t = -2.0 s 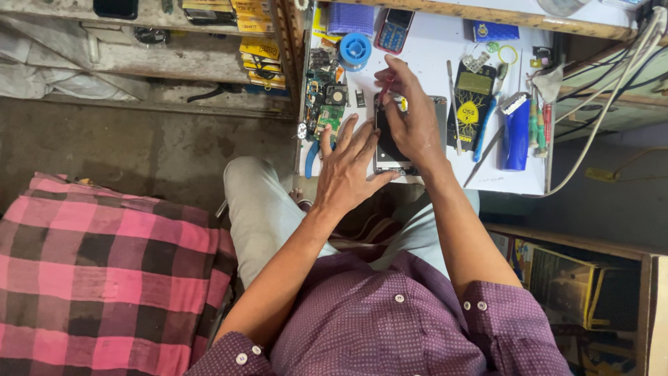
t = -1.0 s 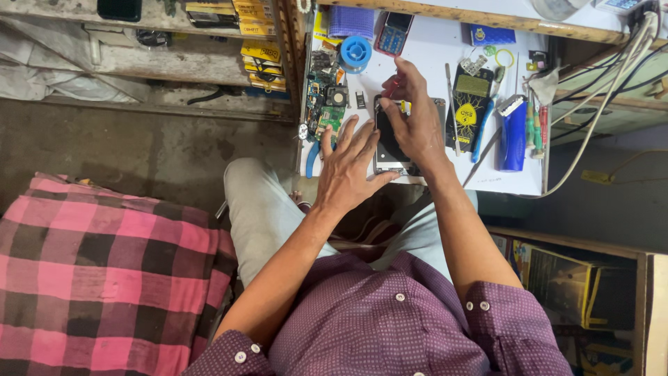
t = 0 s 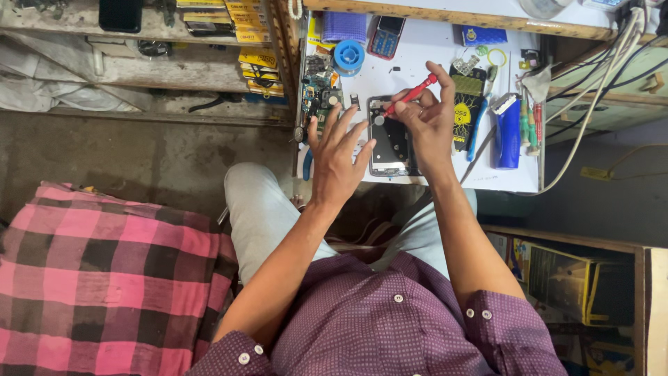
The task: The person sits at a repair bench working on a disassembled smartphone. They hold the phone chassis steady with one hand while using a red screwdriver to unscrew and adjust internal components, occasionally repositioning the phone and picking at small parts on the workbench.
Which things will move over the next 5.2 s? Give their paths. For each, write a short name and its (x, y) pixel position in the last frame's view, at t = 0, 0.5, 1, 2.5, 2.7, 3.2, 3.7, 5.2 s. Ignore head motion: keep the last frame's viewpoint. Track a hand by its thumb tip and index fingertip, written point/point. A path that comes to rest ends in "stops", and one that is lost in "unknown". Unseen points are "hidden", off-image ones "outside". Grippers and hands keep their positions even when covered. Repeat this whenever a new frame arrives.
red screwdriver: (411, 95) (415, 103) (427, 107) (441, 86) (439, 86) (433, 83) (427, 80) (435, 75)
left hand: (372, 144)/(364, 125) (360, 140)/(358, 136) (347, 141)/(349, 139) (401, 178)/(374, 130) stops
right hand: (398, 104)/(429, 62) (401, 112)/(432, 74) (415, 114)/(451, 79) (426, 87)/(471, 56) (422, 87)/(467, 56) (420, 90)/(456, 58) (413, 89)/(440, 55) (417, 78)/(464, 46)

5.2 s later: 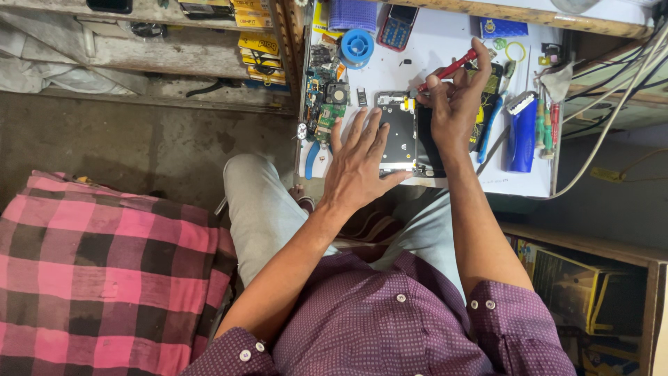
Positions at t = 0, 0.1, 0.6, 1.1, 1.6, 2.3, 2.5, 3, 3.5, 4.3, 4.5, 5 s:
red screwdriver: (447, 71) (447, 71) (448, 71) (428, 80) (424, 76) (423, 76) (426, 75) (425, 76) (425, 71) (421, 73) (424, 73) (429, 71)
right hand: (428, 74)/(478, 41) (428, 73)/(478, 40) (430, 73)/(478, 40) (416, 89)/(434, 57) (414, 83)/(430, 54) (416, 80)/(432, 50) (418, 80)/(432, 51) (417, 79)/(436, 47) (416, 81)/(434, 48) (414, 81)/(430, 46) (416, 80)/(436, 44) (416, 81)/(445, 42)

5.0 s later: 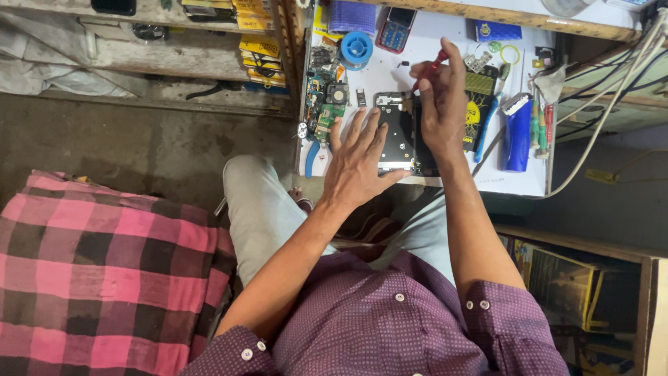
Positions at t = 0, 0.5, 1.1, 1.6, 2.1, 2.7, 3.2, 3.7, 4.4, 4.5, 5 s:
red screwdriver: (429, 71) (432, 73) (433, 75) (442, 78) (450, 79) (440, 92) (450, 99) (451, 103) stops
left hand: (406, 174)/(381, 124) (405, 173)/(380, 124) (405, 173)/(381, 124) (406, 172)/(382, 124) (395, 149)/(381, 114) (394, 119)/(391, 110) (353, 132)/(350, 132) (348, 130)/(350, 126) (363, 155)/(344, 116) (363, 149)/(343, 112) (356, 138)/(339, 107)
right hand: (416, 81)/(445, 42) (418, 83)/(453, 43) (421, 83)/(458, 43) (429, 81)/(467, 47) (433, 79)/(481, 46) (430, 95)/(470, 63) (438, 101)/(480, 72) (440, 106)/(482, 78) stops

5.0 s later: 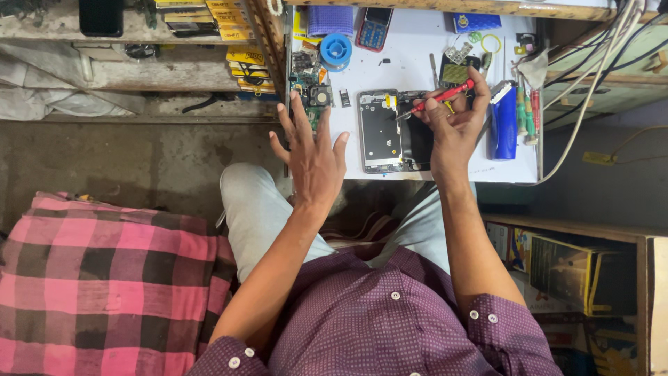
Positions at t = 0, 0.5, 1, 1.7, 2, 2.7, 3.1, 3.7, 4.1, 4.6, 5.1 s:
red screwdriver: (440, 98) (441, 96) (446, 95) (449, 83) (445, 85) (443, 108) (448, 123) (446, 121) (434, 114) (415, 118) (425, 90)
left hand: (348, 139)/(328, 109) (351, 148)/(333, 117) (343, 139)/(343, 142) (404, 170)/(369, 123) (404, 177)/(369, 128) (404, 203)/(368, 149) (408, 218)/(370, 163) (415, 217)/(376, 163) (418, 211)/(382, 156) (422, 207)/(386, 154) (419, 193)/(385, 140)
right hand: (430, 100)/(470, 70) (431, 100)/(471, 68) (435, 99)/(475, 67) (437, 87)/(480, 54) (433, 90)/(476, 57) (429, 114)/(472, 84) (434, 129)/(478, 102) (432, 128)/(476, 98) (423, 122)/(463, 89) (412, 129)/(431, 97) (414, 102)/(448, 61)

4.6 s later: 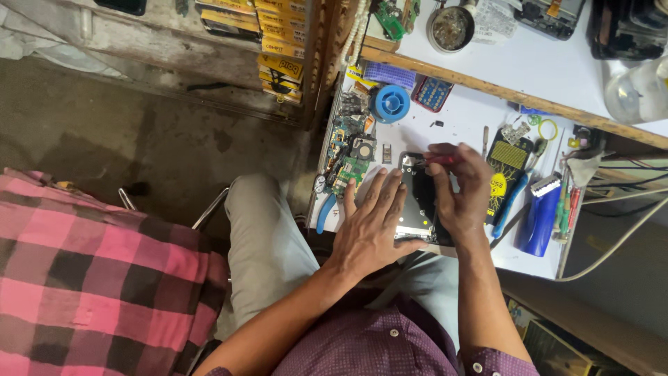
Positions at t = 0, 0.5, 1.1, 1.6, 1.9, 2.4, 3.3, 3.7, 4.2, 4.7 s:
red screwdriver: (441, 159) (456, 130) (458, 116) (442, 118) (431, 108) (429, 104) (426, 101) stops
left hand: (424, 245)/(401, 185) (423, 229)/(403, 170) (424, 218)/(402, 159) (422, 211)/(400, 152) (418, 207)/(397, 149) (416, 200)/(394, 143) (408, 197)/(390, 140) stops
right hand: (434, 167)/(465, 145) (441, 138)/(486, 108) (444, 122)/(491, 90) (423, 127)/(448, 101) (424, 117)/(442, 89) (428, 105)/(440, 78) (418, 109)/(431, 82) (421, 110)/(438, 77) (422, 107)/(442, 75) (417, 110)/(435, 76)

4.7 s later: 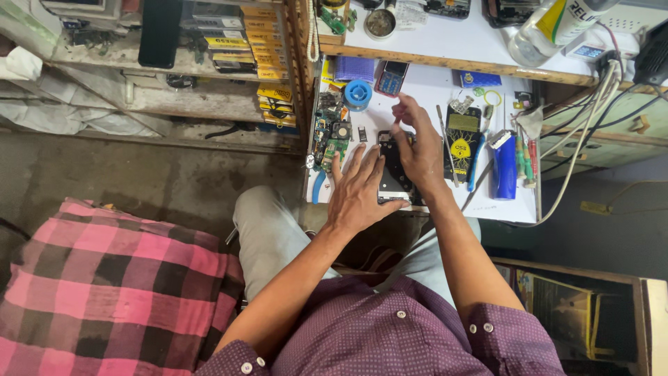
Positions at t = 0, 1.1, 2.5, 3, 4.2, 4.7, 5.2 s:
red screwdriver: (399, 118) (401, 120) (413, 115) (418, 126) (432, 140) (441, 118) (435, 118)
left hand: (406, 205)/(378, 157) (405, 208)/(376, 159) (383, 177)/(369, 145) (376, 159)/(373, 146) (360, 169)/(357, 157) (409, 205)/(381, 157) (413, 211)/(383, 164)
right hand: (395, 127)/(402, 97) (397, 131)/(410, 97) (401, 125)/(432, 89) (408, 134)/(440, 102) (421, 146)/(456, 119) (423, 123)/(467, 95) (418, 122)/(462, 92)

